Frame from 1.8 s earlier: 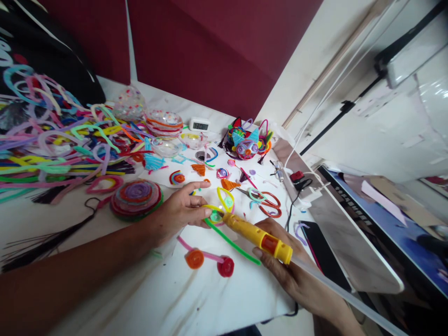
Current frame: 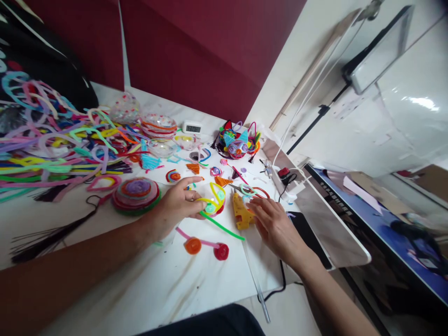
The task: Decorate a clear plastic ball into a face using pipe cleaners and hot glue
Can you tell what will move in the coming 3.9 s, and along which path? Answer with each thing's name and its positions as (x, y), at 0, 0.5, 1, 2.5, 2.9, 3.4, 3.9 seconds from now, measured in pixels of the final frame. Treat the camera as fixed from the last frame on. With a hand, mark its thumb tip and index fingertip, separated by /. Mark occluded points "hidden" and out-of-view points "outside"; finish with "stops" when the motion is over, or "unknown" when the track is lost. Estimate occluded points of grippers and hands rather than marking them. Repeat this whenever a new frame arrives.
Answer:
right hand: (255, 216)/(245, 207) (226, 225)/(211, 212) (225, 224)/(211, 212) (211, 223)/(212, 228) (207, 221)/(211, 226) (206, 222)/(207, 227) (220, 207)/(218, 208)

